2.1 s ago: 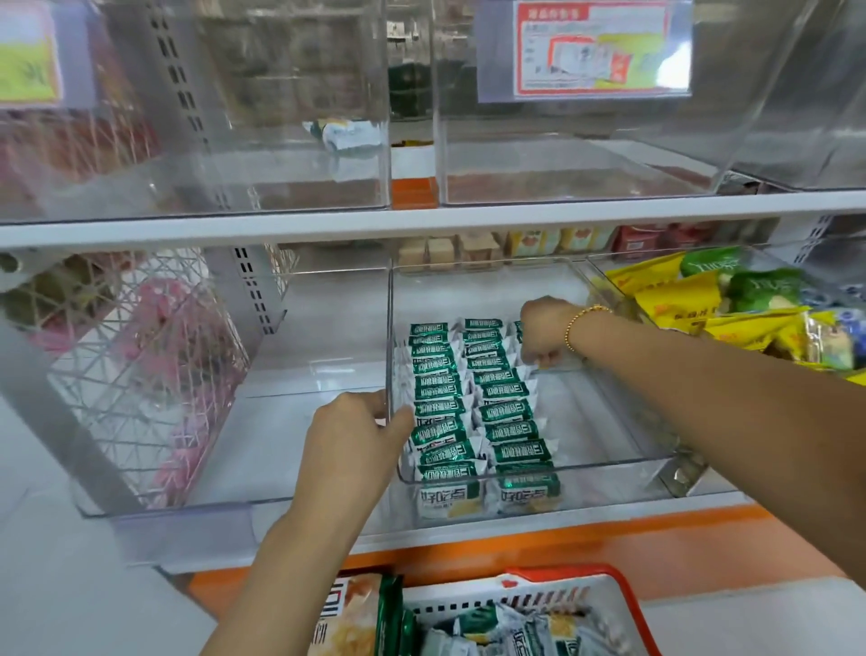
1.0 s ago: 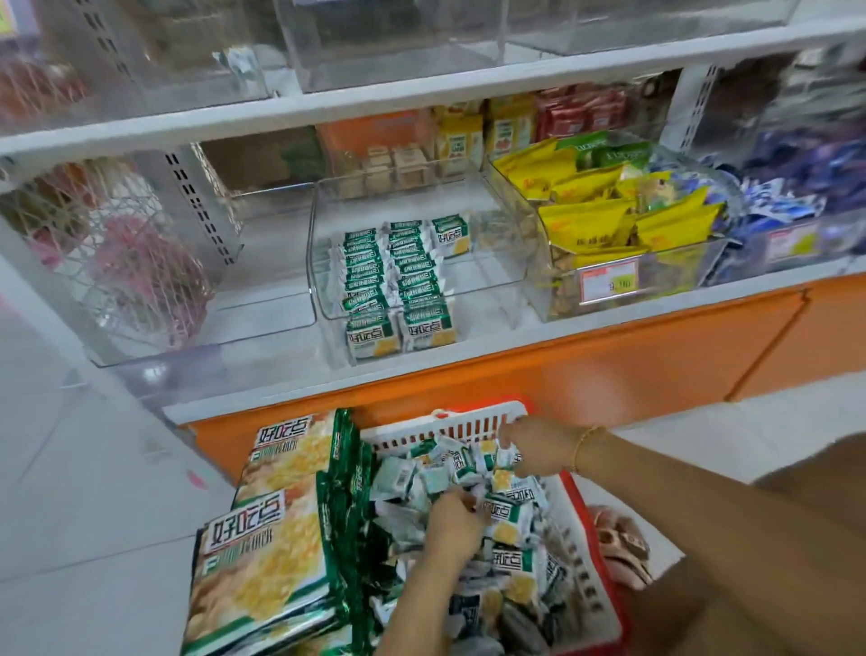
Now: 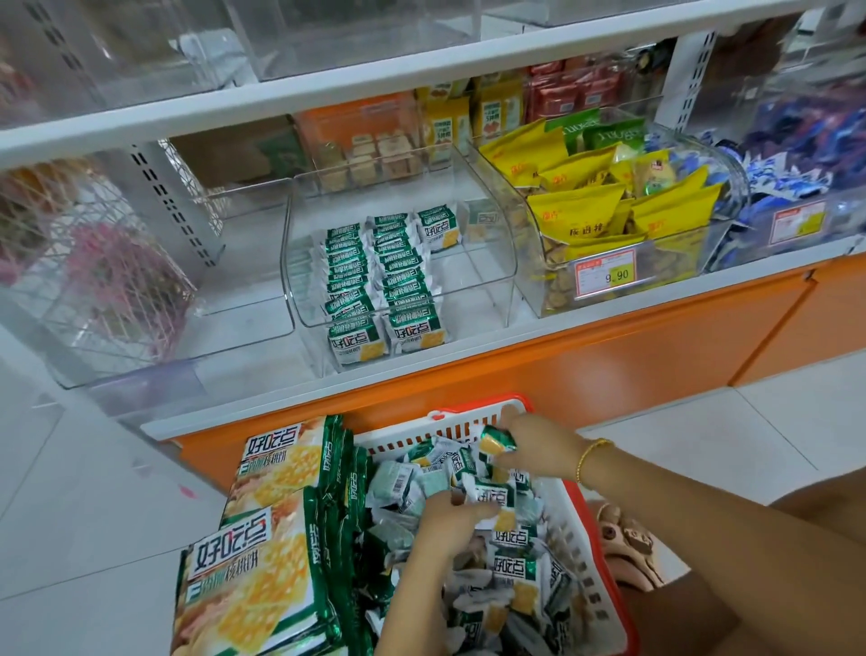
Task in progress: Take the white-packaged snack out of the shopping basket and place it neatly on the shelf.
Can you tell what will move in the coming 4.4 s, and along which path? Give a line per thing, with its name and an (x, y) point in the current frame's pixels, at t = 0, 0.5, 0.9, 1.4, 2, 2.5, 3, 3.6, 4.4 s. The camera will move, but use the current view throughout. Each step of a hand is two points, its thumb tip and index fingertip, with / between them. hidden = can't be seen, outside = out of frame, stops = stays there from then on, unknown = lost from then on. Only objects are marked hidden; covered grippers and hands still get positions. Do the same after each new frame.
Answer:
small white and green cracker packet: (495, 444) (500, 452) (501, 409) (427, 276) (434, 234) (436, 248) (441, 244) stops
small white and green cracker packet: (490, 502) (457, 420) (464, 411) (402, 273) (431, 228) (432, 233) (442, 230) stops
left hand: (504, 507)/(481, 508) (470, 429)/(473, 435) (469, 378)/(469, 388) (423, 252)/(411, 299) (332, 291)/(269, 279) (337, 293)/(271, 274) (342, 298)/(281, 280) (479, 485)/(482, 499) (481, 482)/(476, 512)
right hand: (494, 461)/(501, 429) (500, 450)/(482, 432) (482, 405)/(473, 376) (423, 303)/(415, 293) (447, 243)/(435, 209) (442, 258)/(448, 249) (430, 271)/(446, 269) (500, 432)/(514, 425) (522, 452)/(523, 459)

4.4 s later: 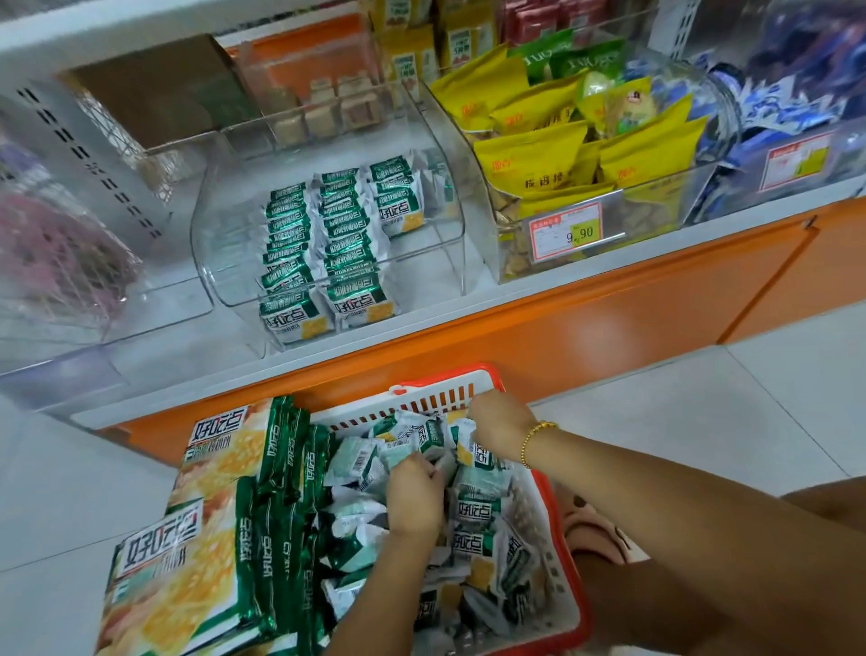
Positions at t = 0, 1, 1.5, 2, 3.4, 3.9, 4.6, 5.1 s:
small white and green cracker packet: (471, 441) (466, 378) (467, 369) (436, 381) (409, 224) (388, 228) (402, 230) (402, 230)
small white and green cracker packet: hidden (484, 470) (463, 440) (421, 391) (398, 209) (373, 205) (395, 209) (395, 209)
small white and green cracker packet: hidden hidden hidden hidden hidden hidden (490, 549) (431, 490)
left hand: (444, 458)/(436, 489) (480, 455)/(451, 461) (469, 440)/(462, 448) (404, 381)/(425, 385) (335, 298)/(328, 262) (319, 315)/(321, 318) (483, 592)/(481, 516) (443, 490)/(421, 455)
right hand: (488, 425)/(488, 433) (471, 376)/(476, 377) (470, 365)/(470, 372) (430, 372)/(429, 368) (408, 232)/(403, 204) (367, 208)/(362, 166) (503, 483)/(503, 468) (511, 526)/(513, 507)

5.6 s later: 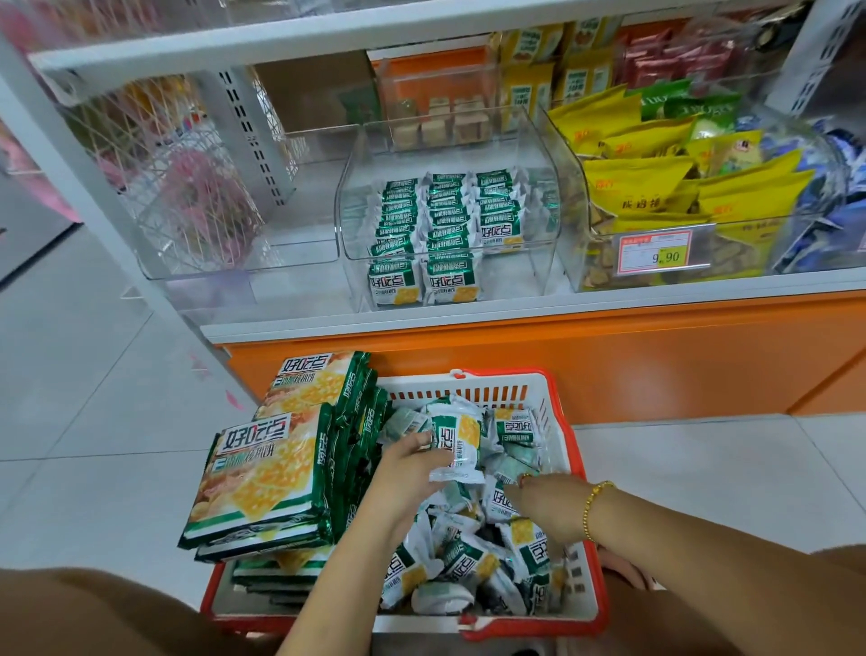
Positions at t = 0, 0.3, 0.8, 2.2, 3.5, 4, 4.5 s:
small white and green cracker packet: (455, 444) (456, 452) (465, 409) (509, 222) (505, 228) stops
small white and green cracker packet: (503, 496) (500, 498) (494, 388) (510, 242) (506, 254) stops
small white and green cracker packet: hidden hidden hidden hidden (510, 505) (503, 504) (511, 438)
left hand: (453, 451)/(442, 433) (452, 454)/(440, 440) (462, 417)/(461, 402) (506, 248)/(517, 201) (461, 517)/(449, 498) (479, 507)/(445, 484) (486, 502)/(470, 474)
right hand: (554, 551)/(516, 494) (520, 561)/(522, 519) (494, 390)/(491, 381) (563, 207)/(572, 185) (530, 492)/(524, 480) (526, 507)/(524, 504) (510, 452)/(526, 434)

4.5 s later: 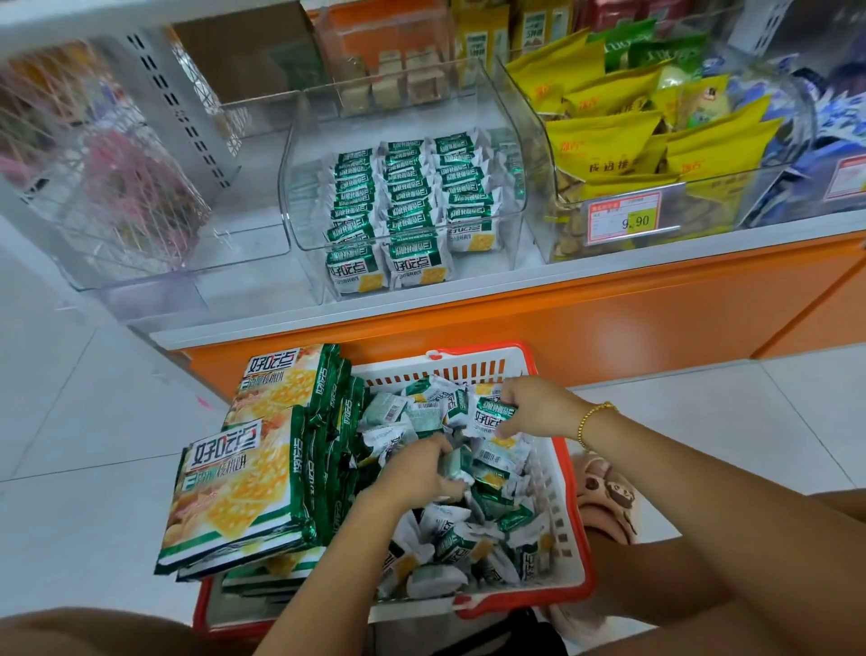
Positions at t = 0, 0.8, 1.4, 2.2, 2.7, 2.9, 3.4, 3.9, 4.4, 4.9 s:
small white and green cracker packet: (491, 417) (474, 314) (437, 310) (442, 161) (475, 192) (467, 202) (473, 232) (474, 235) stops
small white and green cracker packet: (456, 468) (450, 371) (420, 326) (418, 156) (455, 193) (448, 197) (466, 214) (463, 215) (463, 220) hidden
left hand: (471, 482)/(453, 455) (437, 349)/(447, 351) (448, 357)/(442, 336) (424, 196)/(448, 201) (411, 242)/(417, 223) (404, 244)/(415, 223) (407, 246)/(417, 221) (407, 249)/(419, 223) (415, 240)/(422, 218) (446, 230)/(447, 219)
right hand: (491, 431)/(506, 411) (491, 325)/(477, 326) (449, 318)/(468, 318) (417, 181)/(435, 169) (468, 205)/(474, 192) (460, 220)/(470, 211) (462, 228)/(454, 205) (474, 233)/(458, 208) (473, 222)/(468, 217) (468, 238)/(467, 219)

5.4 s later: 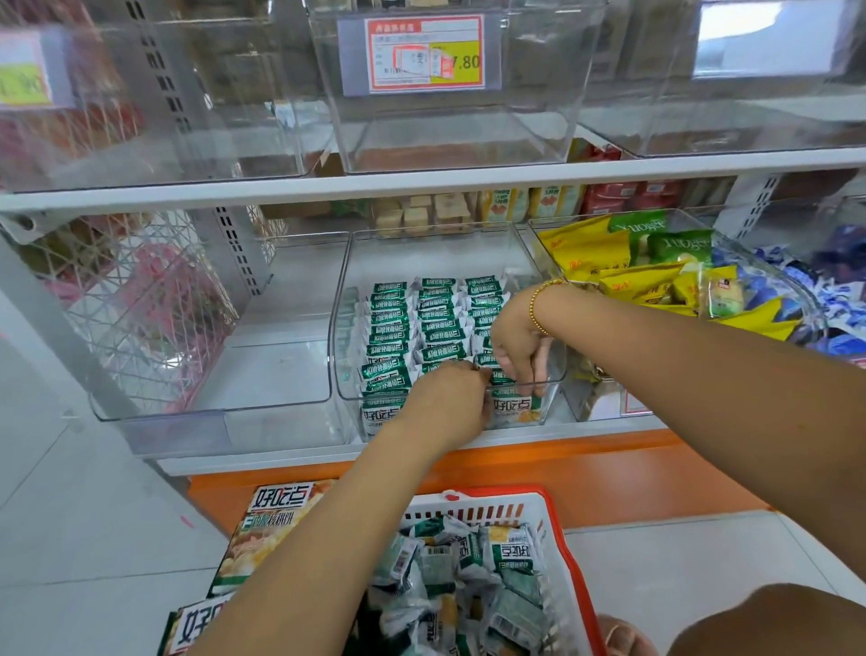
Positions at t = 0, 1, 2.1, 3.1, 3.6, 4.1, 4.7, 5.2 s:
small white and green cracker packet: hidden hidden (429, 570) (358, 516) (368, 547) (417, 558) (378, 367) (380, 251)
small white and green cracker packet: hidden hidden (454, 533) (467, 550) (443, 526) (448, 547) (375, 343) (380, 263)
left hand: (487, 388)/(486, 368) (480, 403)/(479, 387) (439, 573)/(405, 537) (345, 511)/(348, 501) (370, 510)/(365, 527) (411, 508)/(427, 495) (377, 344)/(384, 359) (341, 326)/(335, 323)
right hand: (516, 390)/(521, 385) (523, 399)/(553, 410) (459, 538)/(453, 510) (474, 543)/(482, 536) (449, 487)/(443, 483) (393, 520)/(386, 499) (376, 359)/(376, 365) (369, 271)/(403, 267)

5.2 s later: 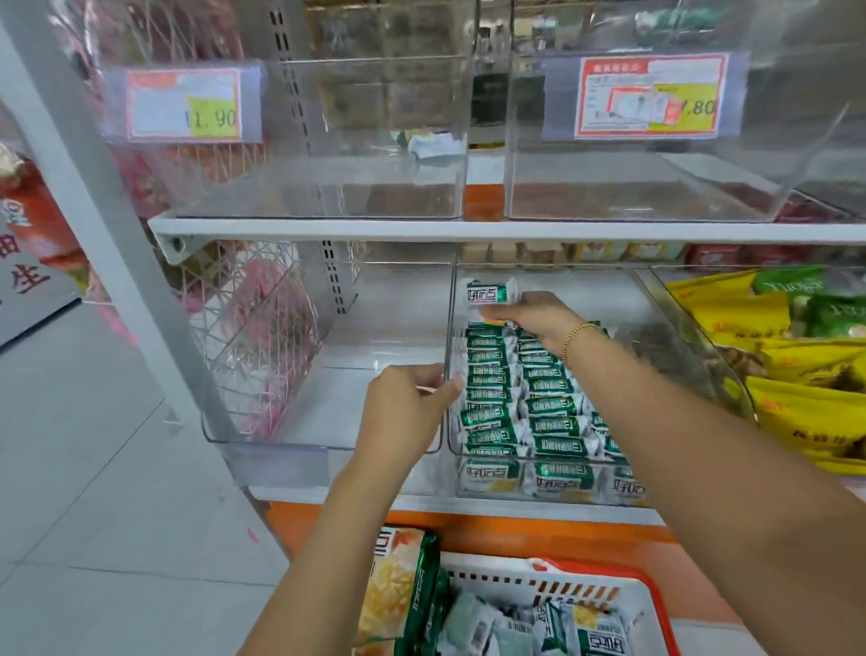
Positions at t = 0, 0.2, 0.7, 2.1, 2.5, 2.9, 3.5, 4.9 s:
small white and green cracker packet: hidden hidden hidden outside outside outside (601, 643) (488, 341)
small white and green cracker packet: hidden hidden hidden outside outside outside (542, 612) (488, 321)
left hand: (455, 371)/(443, 364) (456, 371)/(445, 359) (455, 371)/(449, 361) outside outside outside outside/(547, 579) (458, 409)/(444, 374)
right hand: (476, 309)/(505, 305) (477, 327)/(499, 317) (482, 324)/(516, 293) outside outside outside (611, 629)/(548, 558) (484, 351)/(517, 317)

